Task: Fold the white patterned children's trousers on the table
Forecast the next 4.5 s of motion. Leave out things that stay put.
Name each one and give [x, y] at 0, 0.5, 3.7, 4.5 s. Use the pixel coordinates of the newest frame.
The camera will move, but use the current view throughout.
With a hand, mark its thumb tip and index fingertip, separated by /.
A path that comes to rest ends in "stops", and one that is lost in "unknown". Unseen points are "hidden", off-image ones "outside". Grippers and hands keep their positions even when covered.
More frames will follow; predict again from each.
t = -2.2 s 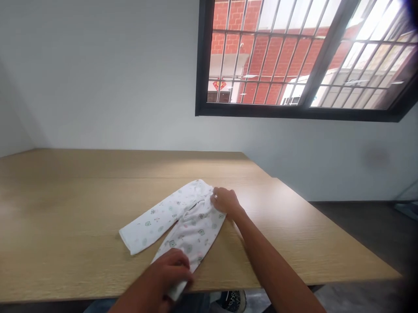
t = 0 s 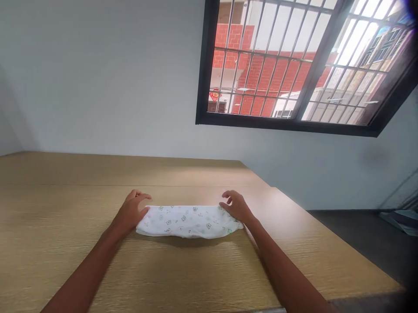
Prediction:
left hand: [147, 205]/[150, 198] [197, 230]/[204, 213] [215, 280]/[219, 282] [163, 196]/[173, 204]
right hand: [222, 202]/[223, 197] [186, 223]/[185, 207] [224, 205]/[226, 202] unknown

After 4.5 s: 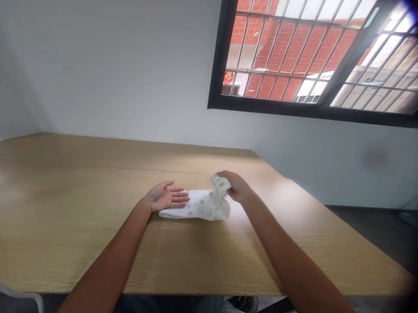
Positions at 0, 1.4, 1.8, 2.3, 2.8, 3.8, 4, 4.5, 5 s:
white patterned children's trousers: hidden [184, 203] [189, 203] [200, 201] [192, 210] [196, 207] [193, 203] [195, 195] [195, 201]
left hand: [175, 182]/[184, 190] [168, 194]/[176, 188] [188, 204]/[187, 193] [198, 219]/[202, 204] [196, 217]/[188, 196] [186, 216]/[196, 211] [184, 212]/[191, 204] [190, 205]/[188, 207] [187, 193]/[185, 192]

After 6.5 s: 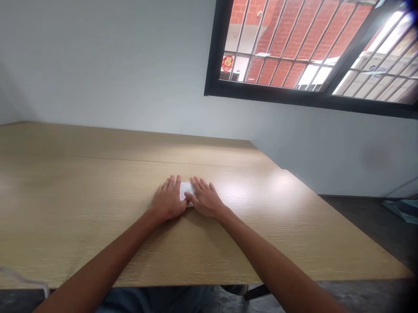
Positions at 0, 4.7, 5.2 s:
white patterned children's trousers: [186, 191] [191, 201] [191, 203]
right hand: [186, 192]/[192, 178] [204, 185]/[206, 190] [205, 186]/[205, 189]

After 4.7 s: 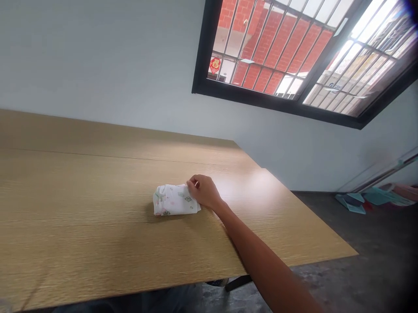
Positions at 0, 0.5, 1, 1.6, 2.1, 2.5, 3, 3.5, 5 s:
white patterned children's trousers: [176, 199] [176, 201] [177, 199] [174, 210] [174, 263] [190, 244] [195, 235] [199, 201] [193, 199]
right hand: [189, 182]/[191, 188] [190, 183]/[190, 187] [185, 187]/[187, 187] [183, 206]/[186, 198] [198, 233]/[200, 230] [204, 196]/[201, 187] [234, 197]/[225, 185] [244, 144]/[242, 120] [194, 191]/[194, 177]

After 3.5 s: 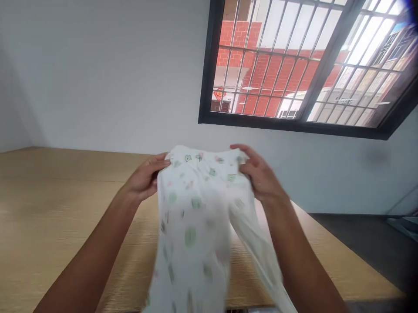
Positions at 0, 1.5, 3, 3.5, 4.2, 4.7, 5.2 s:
white patterned children's trousers: [202, 222] [201, 222] [186, 221] [186, 221] [186, 221] [186, 221] [193, 229]
right hand: [234, 172]/[233, 152] [202, 213]/[202, 200] [202, 211]/[203, 199] [202, 211]/[203, 199] [204, 211]/[204, 199] [203, 211]/[204, 199] [219, 203]/[223, 204]

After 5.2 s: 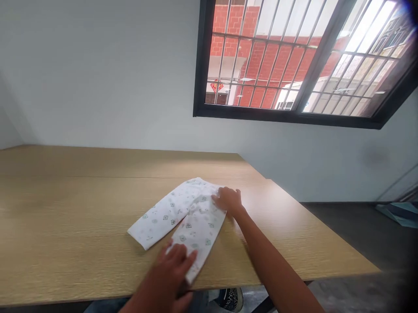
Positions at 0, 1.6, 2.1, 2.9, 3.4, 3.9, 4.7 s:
white patterned children's trousers: [187, 219] [184, 217] [184, 240] [180, 209] [176, 209] [174, 211] [173, 210]
left hand: [189, 293]/[199, 253] [132, 295]/[153, 254] unknown
right hand: [213, 194]/[218, 195] [196, 213]/[199, 192] [227, 301]/[211, 251] [218, 193]/[219, 200] [211, 192]/[213, 196] [210, 193]/[216, 197] [209, 193]/[213, 196]

